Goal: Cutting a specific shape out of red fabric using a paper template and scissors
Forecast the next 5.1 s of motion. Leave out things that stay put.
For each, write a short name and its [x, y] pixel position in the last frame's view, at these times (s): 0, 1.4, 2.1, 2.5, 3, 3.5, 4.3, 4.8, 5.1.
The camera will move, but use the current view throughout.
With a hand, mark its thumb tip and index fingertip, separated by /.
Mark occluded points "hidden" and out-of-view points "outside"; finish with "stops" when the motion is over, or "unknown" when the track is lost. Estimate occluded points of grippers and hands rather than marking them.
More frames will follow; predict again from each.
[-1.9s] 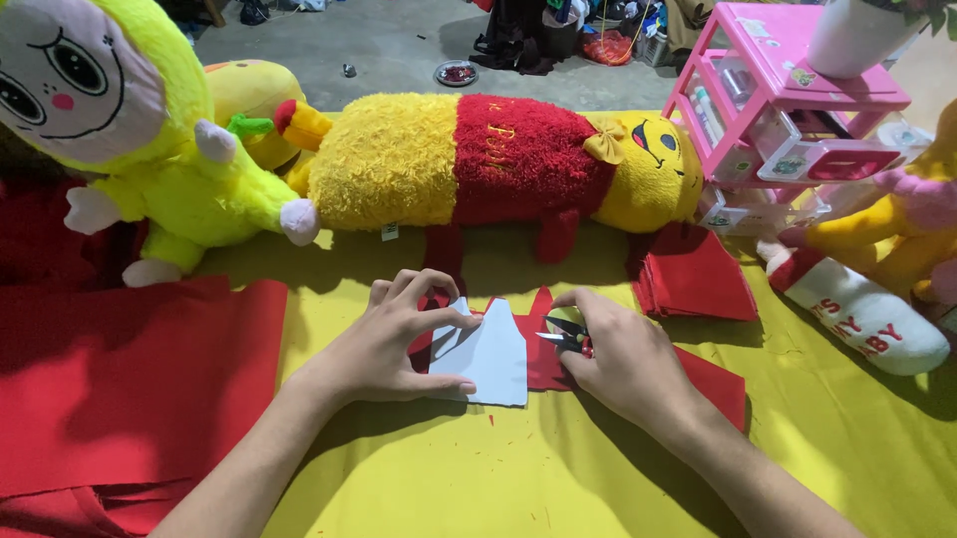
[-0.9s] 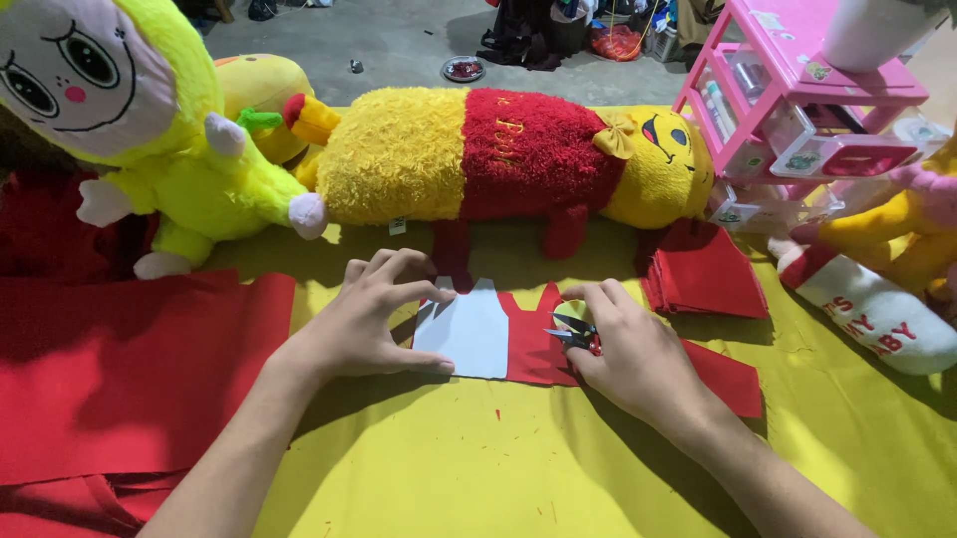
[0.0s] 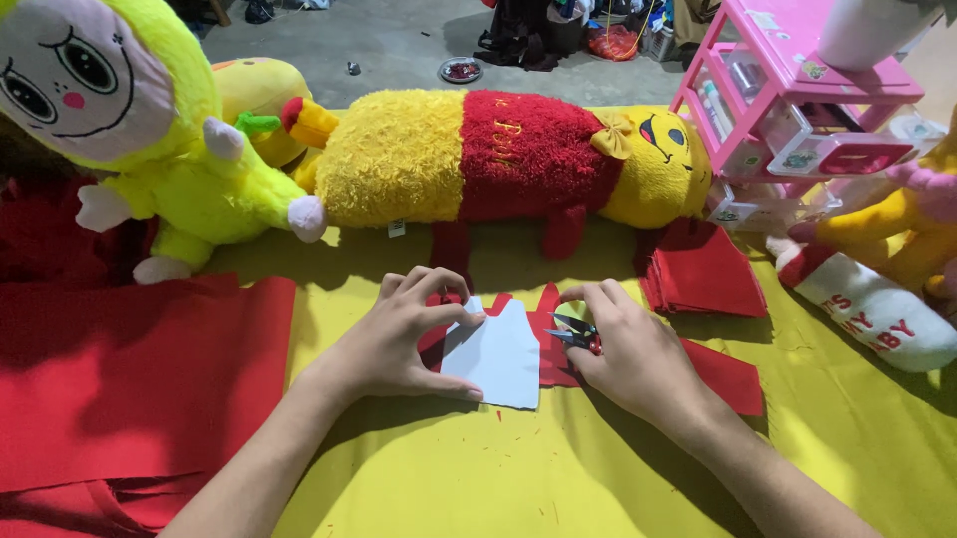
green and red thread snips: [577, 332] [543, 365] [543, 364] [544, 364] [595, 294] [576, 273] [594, 289] stops
round yellow tailor's chalk: [571, 312] [571, 312] [571, 312] [571, 312] [571, 312] [571, 312] [542, 303] [529, 299] [540, 304]
left hand: [480, 400]/[471, 334] [477, 396]/[464, 325] [479, 393]/[482, 322] [489, 389]/[488, 341] [497, 391]/[497, 338] [499, 395]/[493, 339] [499, 383]/[491, 336] [495, 387]/[496, 329] [497, 385]/[504, 324]
right hand: [576, 353]/[566, 300] [551, 373]/[517, 342] [549, 372]/[510, 337] [547, 371]/[510, 341] [574, 297]/[573, 264] [553, 327]/[566, 296] [538, 308]/[545, 313] [534, 309]/[520, 296] [543, 315]/[527, 294]

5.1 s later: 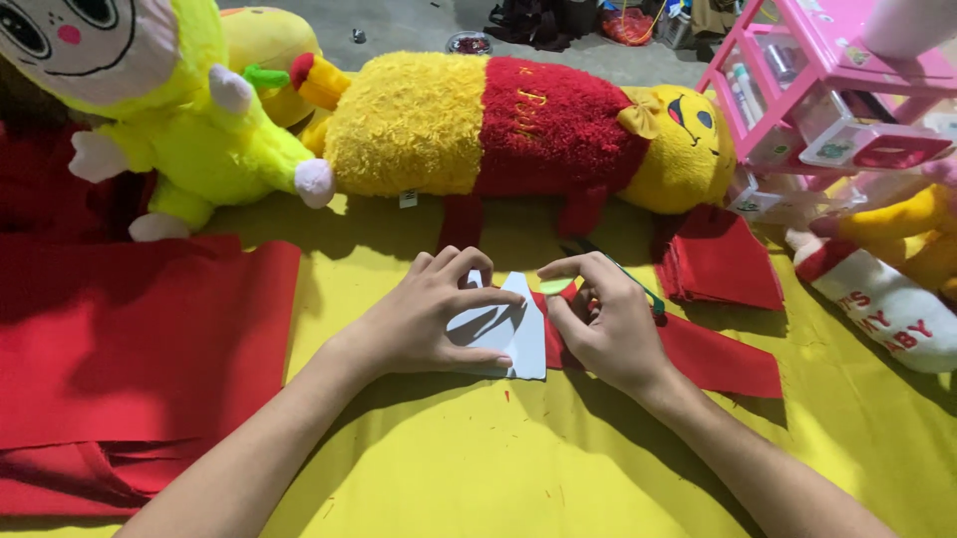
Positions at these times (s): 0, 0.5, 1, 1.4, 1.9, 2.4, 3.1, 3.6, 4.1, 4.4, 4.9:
round yellow tailor's chalk: [556, 285] [585, 264] [561, 290] [546, 294] [564, 273] [578, 268] hidden hidden hidden [560, 285] [555, 280]
left hand: [508, 366]/[517, 304] [511, 366]/[516, 310] [511, 366]/[513, 308] [510, 366]/[515, 308] [510, 366]/[517, 305] [514, 358]/[521, 297] [497, 354]/[493, 261] [500, 359]/[505, 273] [506, 363]/[511, 301] stops
right hand: [559, 296]/[543, 274] [579, 279]/[578, 219] [564, 297]/[548, 281] [545, 304]/[532, 284] [551, 290]/[555, 252] [585, 265]/[560, 241] [527, 340]/[522, 307] [529, 335]/[518, 304] [548, 302]/[521, 272] [562, 287]/[551, 252] [564, 276]/[547, 257]

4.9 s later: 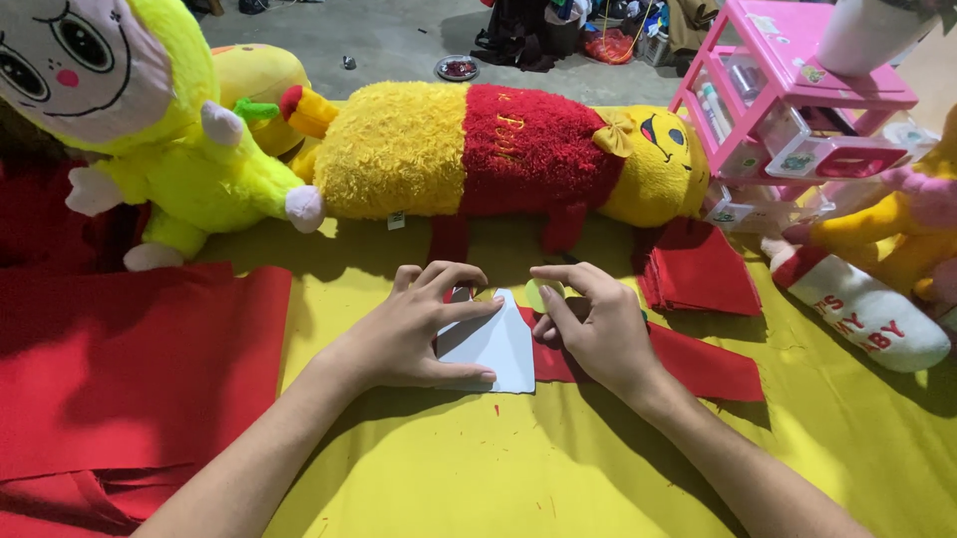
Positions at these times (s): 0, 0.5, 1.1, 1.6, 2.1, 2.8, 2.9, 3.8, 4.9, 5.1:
round yellow tailor's chalk: [538, 294] [534, 294] [527, 293] [525, 291] [568, 292] [533, 305] [533, 306] [522, 298] [525, 285] [523, 286]
right hand: [547, 290]/[530, 272] [538, 307]/[536, 278] [533, 295]/[521, 271] [533, 296]/[518, 271] [571, 293]/[546, 275] [540, 304]/[519, 294] [537, 305]/[521, 293] [524, 297]/[510, 274] [527, 285]/[513, 264] [527, 286]/[513, 265]

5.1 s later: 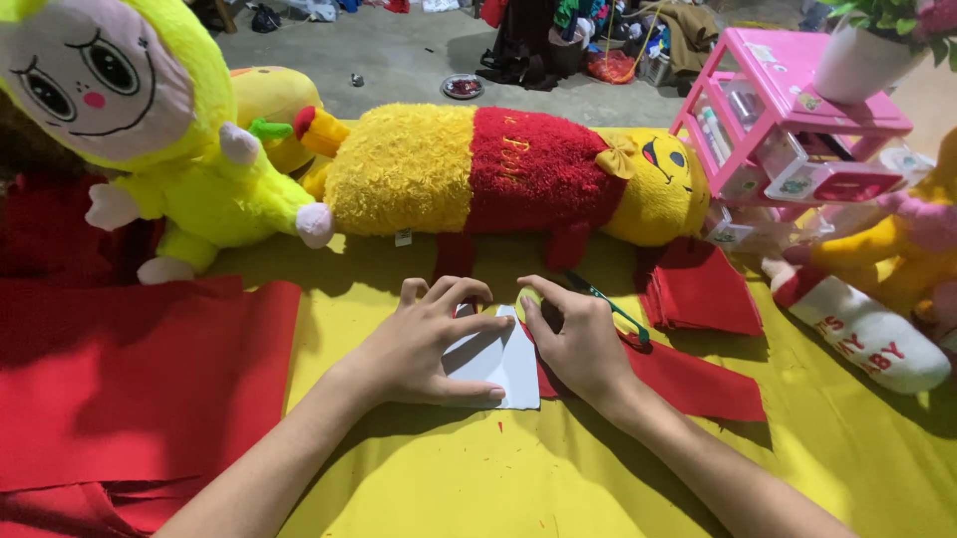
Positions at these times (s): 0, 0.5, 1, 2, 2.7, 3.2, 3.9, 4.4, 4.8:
round yellow tailor's chalk: [528, 303] [525, 304] [543, 331] [542, 337] [566, 335] [516, 355] [517, 343] stops
left hand: [501, 396]/[503, 333] [502, 396]/[504, 334] [501, 395]/[502, 333] [501, 397]/[499, 334] [497, 402]/[508, 333] [497, 399]/[508, 330] [470, 368]/[470, 309] [470, 383]/[472, 329] [473, 382]/[486, 336]
right hand: [532, 304]/[518, 283] [525, 302]/[515, 284] [543, 330]/[530, 311] [543, 335]/[528, 326] [562, 327]/[550, 320] [518, 369]/[509, 337] [517, 351]/[514, 327] [517, 358]/[514, 331] [520, 349]/[516, 327]

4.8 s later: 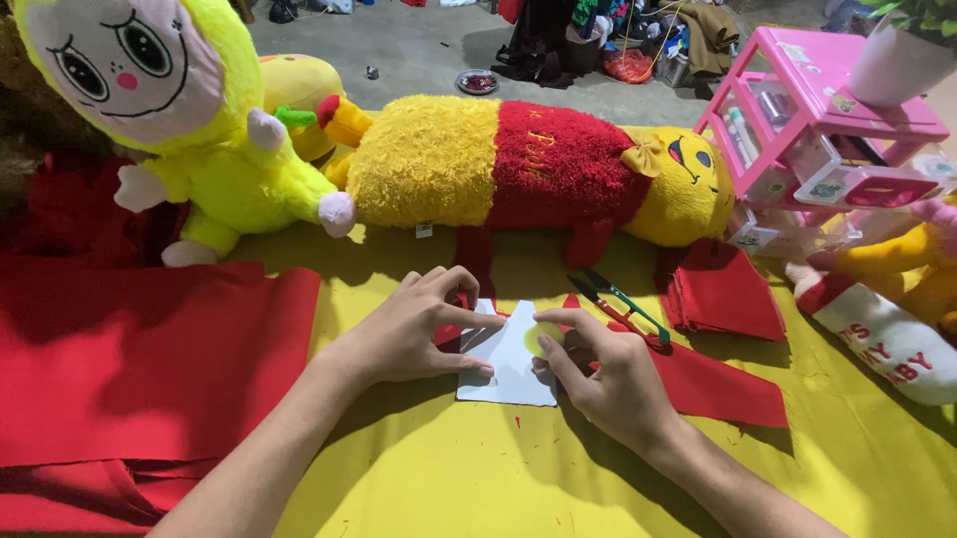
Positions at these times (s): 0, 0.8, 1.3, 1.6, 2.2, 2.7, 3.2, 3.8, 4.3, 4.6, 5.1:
round yellow tailor's chalk: [543, 339] [533, 308] [510, 304] [508, 304] [497, 279] [478, 284] [490, 282] [473, 286] [471, 309] [467, 313] [490, 266]
left hand: [491, 376]/[505, 331] [490, 386]/[492, 336] [484, 381]/[489, 337] [480, 381]/[484, 343] [482, 379]/[472, 348] [482, 379]/[470, 348] [484, 380]/[468, 347] [470, 379]/[464, 351] [443, 390]/[440, 367] [440, 391]/[439, 373] [476, 386]/[467, 351]
right hand: [541, 345]/[537, 323] [541, 312]/[531, 304] [514, 309]/[507, 299] [508, 306]/[503, 301] [493, 283]/[494, 295] [480, 284]/[473, 284] [491, 285]/[484, 279] [478, 284]/[470, 280] [480, 306]/[474, 303] [466, 322]/[470, 311] [492, 266]/[479, 267]

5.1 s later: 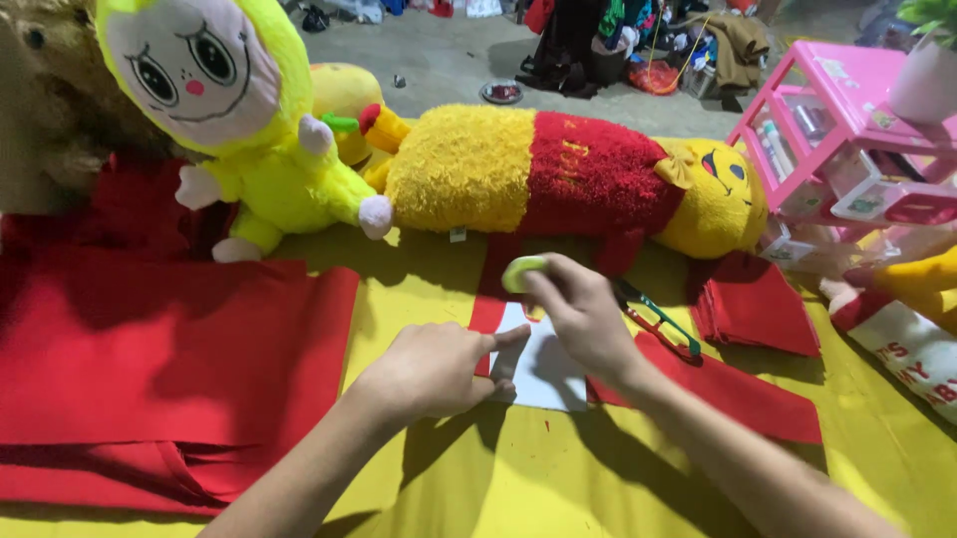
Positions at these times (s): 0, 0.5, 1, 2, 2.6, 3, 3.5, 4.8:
white paper template: [538, 363] [527, 362] [523, 369] [526, 380] [523, 377] [543, 332] [536, 362] [525, 357]
round yellow tailor's chalk: [523, 273] [540, 306] [509, 324] [490, 335] [492, 347] [488, 373] hidden [546, 384]
left hand: [508, 389]/[498, 356] [506, 386]/[509, 336] [496, 384]/[500, 332] [492, 382]/[477, 341] [489, 398]/[473, 342] [484, 397]/[490, 331] [490, 413]/[506, 324] [504, 405]/[524, 308]
right hand: [525, 273]/[512, 274] [542, 307]/[526, 309] [514, 327]/[500, 311] [500, 332]/[492, 334] [494, 352]/[495, 354] [483, 375]/[485, 380] [564, 318]/[554, 314] [546, 377]/[547, 372]

